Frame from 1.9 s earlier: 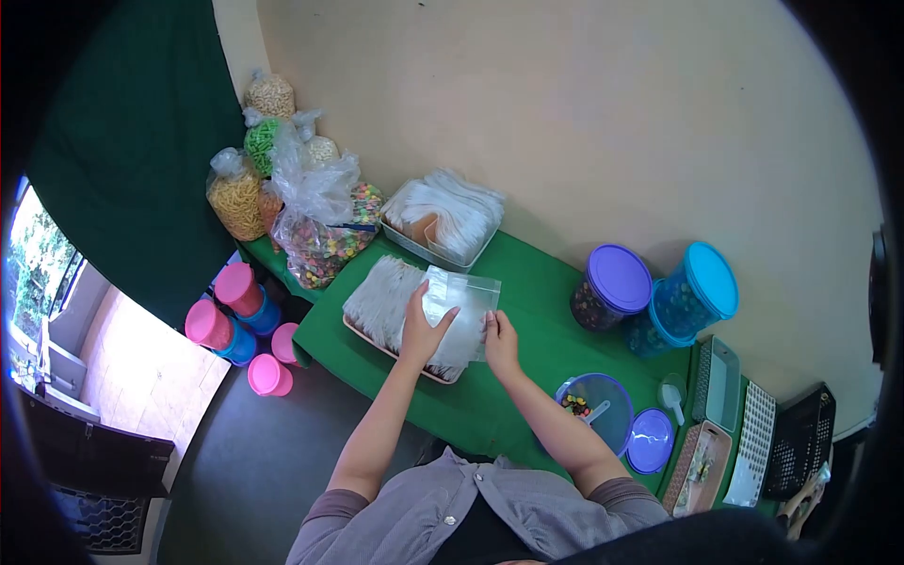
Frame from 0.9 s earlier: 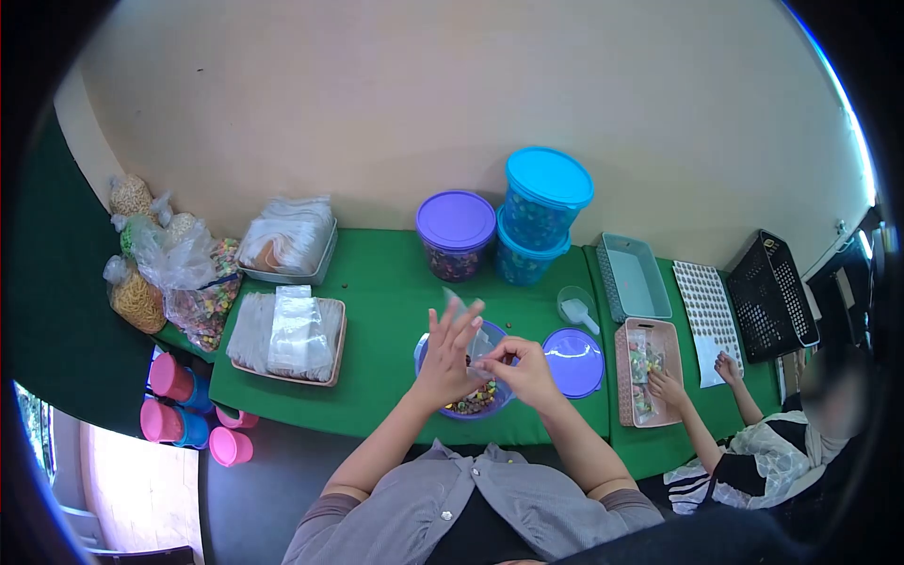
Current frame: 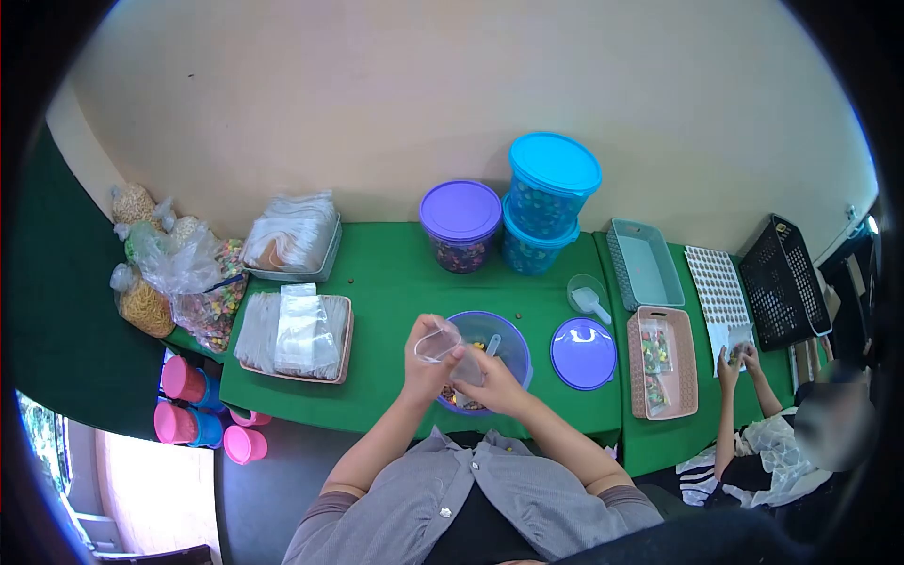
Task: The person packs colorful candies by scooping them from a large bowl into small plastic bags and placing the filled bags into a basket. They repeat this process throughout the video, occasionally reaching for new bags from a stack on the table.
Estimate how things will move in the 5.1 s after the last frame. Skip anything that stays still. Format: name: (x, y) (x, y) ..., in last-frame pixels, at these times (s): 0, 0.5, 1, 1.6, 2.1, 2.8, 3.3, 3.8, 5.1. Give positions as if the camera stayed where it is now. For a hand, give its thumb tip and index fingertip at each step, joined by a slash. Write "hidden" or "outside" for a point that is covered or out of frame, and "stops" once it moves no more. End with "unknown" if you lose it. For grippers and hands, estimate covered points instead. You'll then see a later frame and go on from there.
small clear zip bag: (448, 350) (395, 325) (422, 340) (421, 342) (395, 326) (485, 344) (486, 348) (448, 323) (475, 352)
clear plastic scoop: (489, 350) (484, 377) (463, 370) (455, 373) (483, 349) (528, 337) (520, 339) (485, 362) (511, 345)
left hand: (466, 352)/(447, 329) (416, 327)/(391, 311) (434, 344)/(419, 330) (428, 350)/(414, 330) (418, 326)/(394, 306) (502, 367)/(490, 325) (501, 370)/(489, 330) (464, 329)/(445, 307) (487, 375)/(475, 335)
right hand: (449, 392)/(454, 333) (499, 365)/(491, 357) (474, 383)/(473, 380) (465, 341)/(463, 350) (514, 324)/(501, 328) (567, 315)/(559, 310) (530, 327)/(531, 314) (486, 353)/(484, 355) (543, 318)/(537, 311)

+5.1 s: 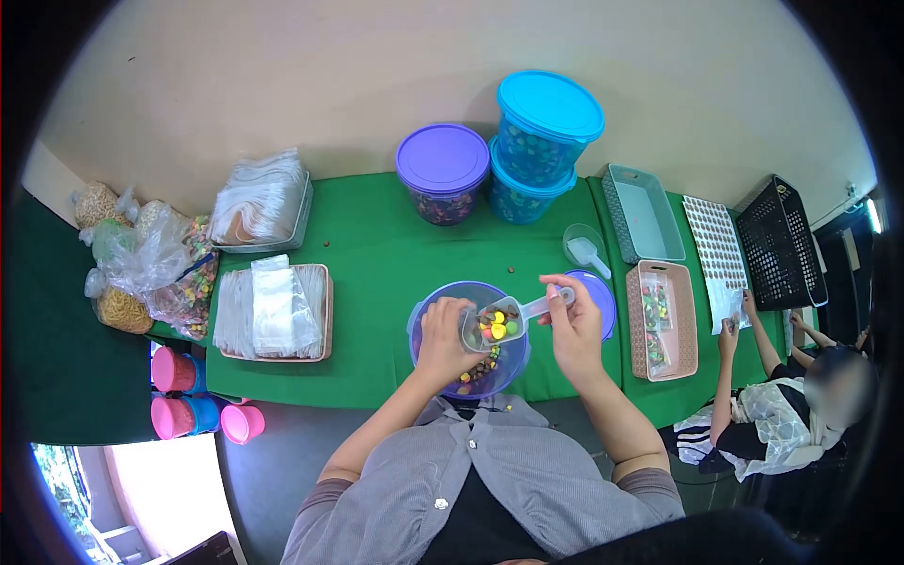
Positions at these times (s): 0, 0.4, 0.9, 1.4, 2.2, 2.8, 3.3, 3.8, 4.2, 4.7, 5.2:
small clear zip bag: (470, 329) (472, 331) (440, 310) (457, 333) (530, 376) (654, 331) (656, 304) stops
clear plastic scoop: (510, 316) (514, 317) (514, 315) (477, 347) stops
left hand: (484, 350)/(468, 307) (484, 351)/(470, 308) (461, 321)/(439, 292) (439, 307)/(444, 304) (523, 336)/(531, 332) (649, 320)/(646, 315) (649, 355)/(649, 338) (627, 300)/(632, 275) (313, 314)/(295, 294) (271, 333)/(262, 322) (246, 311)/(217, 299)
right hand: (549, 292)/(542, 282) (556, 292)/(546, 283) (550, 295)/(542, 291) (485, 323)/(484, 311) (566, 342)/(549, 339) (665, 362)/(676, 343) (672, 314)/(685, 311) (639, 276)/(655, 260) (388, 281)/(391, 243) (297, 306)/(311, 300) (282, 298)/(288, 296)

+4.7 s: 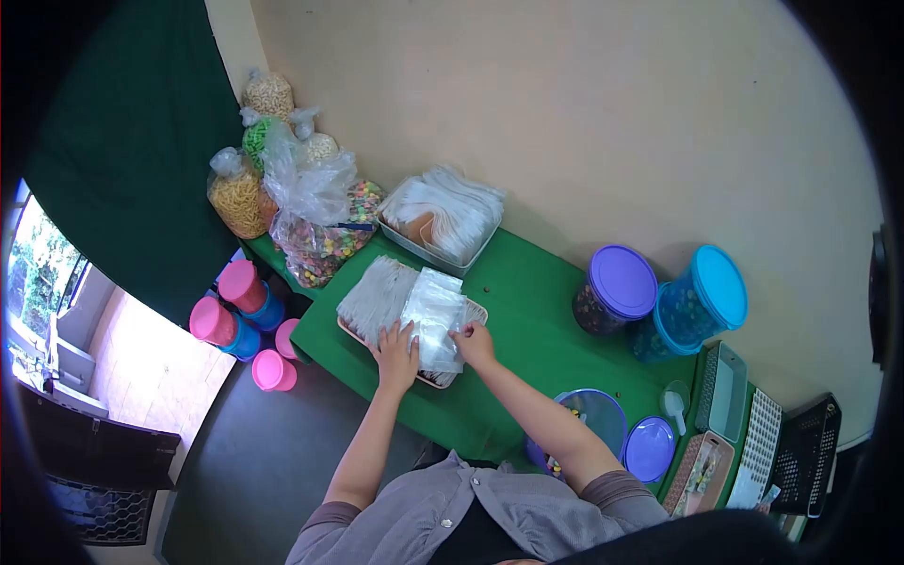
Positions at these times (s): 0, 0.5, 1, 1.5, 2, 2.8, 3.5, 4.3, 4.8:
small clear zip bag: (439, 322) (454, 324) (566, 393) (629, 414) (613, 435) (616, 414) (595, 411) (525, 409) (535, 420)
clear plastic scoop: (569, 443) (569, 443) (569, 443) (569, 443) (569, 443) (569, 443) (569, 443) (584, 427) (546, 444)
left hand: (416, 342)/(410, 325) (432, 317)/(404, 287) (576, 400)/(566, 358) (619, 458)/(653, 419) (615, 468)/(647, 421) (640, 430)/(629, 401) (614, 403)/(596, 378) (547, 421)/(538, 392) (554, 433)/(548, 405)
right hand: (448, 332)/(464, 333) (471, 328)/(475, 328) (607, 400)/(613, 393) (631, 447)/(631, 448) (626, 437)/(626, 443) (591, 460)/(630, 401) (596, 429)/(588, 435) (595, 437)/(596, 426) (553, 451)/(549, 450)

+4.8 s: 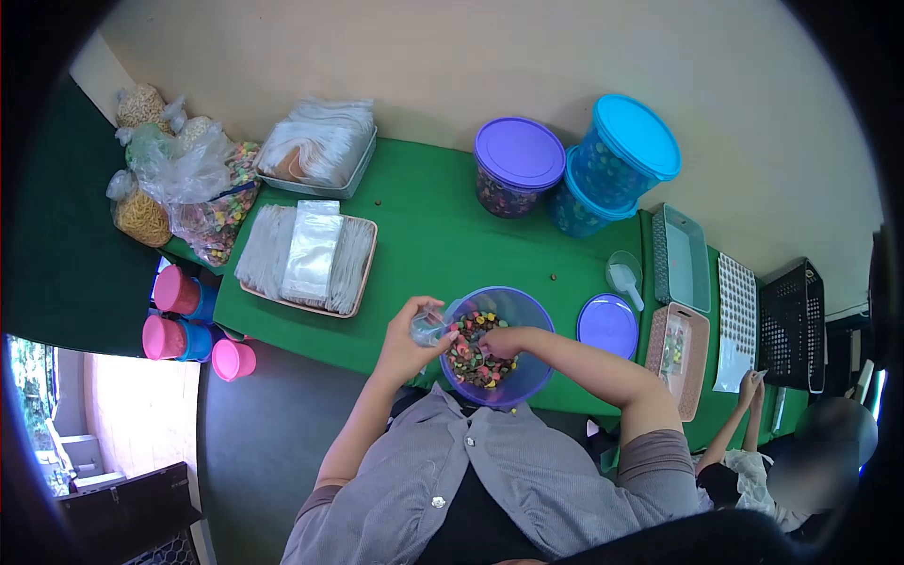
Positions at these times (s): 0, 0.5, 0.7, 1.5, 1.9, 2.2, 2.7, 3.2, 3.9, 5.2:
small clear zip bag: (428, 326) (426, 310) (427, 312) (503, 331) (494, 332) (508, 335) (490, 310) (450, 324) (457, 316) (488, 300)
clear plastic scoop: (483, 349) (493, 336) (513, 330) (540, 340) (537, 341) (545, 331) (580, 306) (499, 334) (532, 328) (541, 341)
left hand: (456, 337)/(439, 306) (453, 318)/(433, 284) (457, 318)/(421, 275) (512, 360)/(512, 309) (512, 362)/(519, 318) (517, 361)/(517, 315) (511, 323)/(483, 287) (420, 300)/(440, 268) (466, 315)/(439, 263) (489, 295)/(481, 280)
right hand: (491, 355)/(488, 354) (508, 333)/(508, 336) (543, 332)/(537, 334) (576, 342)/(573, 344) (565, 344)/(567, 343) (542, 335)/(542, 309) (610, 296)/(607, 282) (500, 322)/(497, 323) (567, 297)/(554, 295) (566, 327)/(560, 319)

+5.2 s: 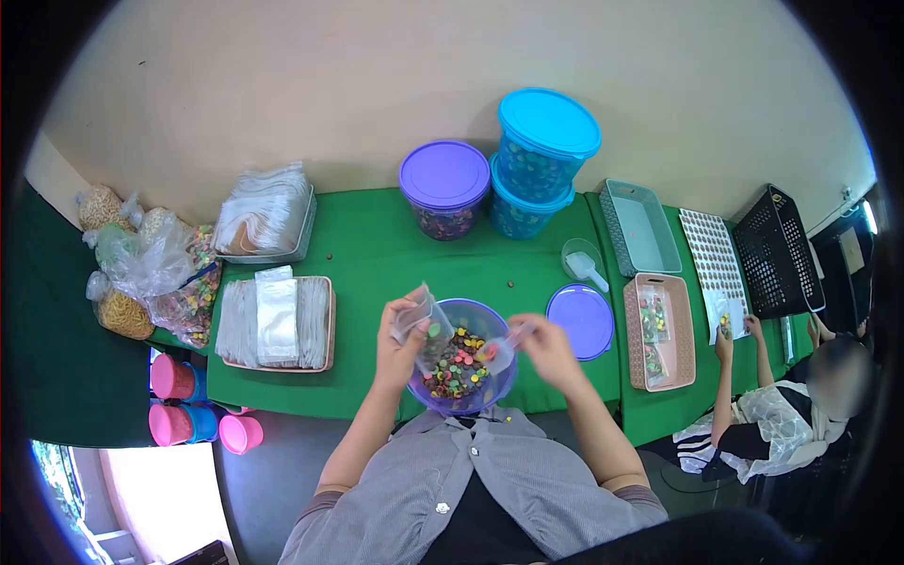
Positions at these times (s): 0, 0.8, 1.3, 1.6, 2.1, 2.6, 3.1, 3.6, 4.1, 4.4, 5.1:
small clear zip bag: (425, 326) (477, 361) (502, 369) (596, 364) (651, 314) (650, 309) (655, 318) stops
small clear zip bag: hidden hidden hidden hidden hidden hidden hidden (271, 304) (274, 316) (311, 326) (427, 354)
clear plastic scoop: (501, 350) hidden hidden (476, 339) stops
large purple candy bowl: (460, 356) (460, 356) (460, 356) (465, 353) (456, 342) (474, 327) (486, 322) stops
left hand: (425, 321)/(416, 309) (471, 343)/(463, 342) (486, 345)/(492, 344) (483, 326)/(482, 318) (423, 321)/(420, 319) (436, 307)/(431, 307) (292, 321)/(278, 309) (273, 335)/(255, 322) (237, 336)/(213, 319) (320, 324)/(295, 296) (438, 363)/(434, 334)
right hand: (516, 331)/(510, 325) (475, 351)/(475, 342) (527, 355)/(514, 349) (628, 327)/(612, 331) (675, 313)/(686, 309) (656, 311)/(667, 303) (409, 299)/(410, 249) (288, 325)/(299, 325) (300, 309)/(311, 314) (359, 308)/(372, 313) (443, 355)/(452, 357)

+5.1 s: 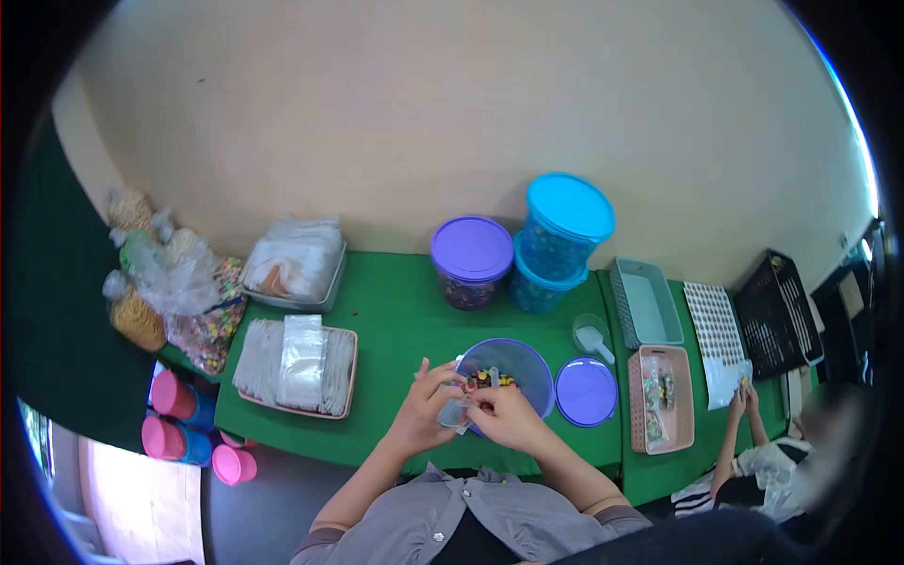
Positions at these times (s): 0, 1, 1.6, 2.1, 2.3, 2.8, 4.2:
small clear zip bag: (455, 410) (445, 390) (481, 388) (501, 405) (489, 399) (466, 390) (490, 380)
clear plastic scoop: (494, 379) (498, 405) (499, 411) (523, 408) (511, 417) (499, 401) (522, 388)
large purple candy bowl: (503, 386) (503, 386) (513, 412) (531, 415) (529, 411) (522, 400) (489, 384)
left hand: (463, 418)/(464, 392) (463, 380)/(452, 361) (491, 396)/(488, 374) (515, 411)/(514, 393) (506, 403)/(499, 386) (485, 392)/(472, 377) (497, 402)/(501, 356)
right hand: (469, 411)/(476, 414) (497, 393)/(490, 377) (522, 413)/(520, 406) (536, 409)/(541, 404) (530, 428)/(528, 424) (506, 394)/(495, 396) (542, 387)/(544, 387)

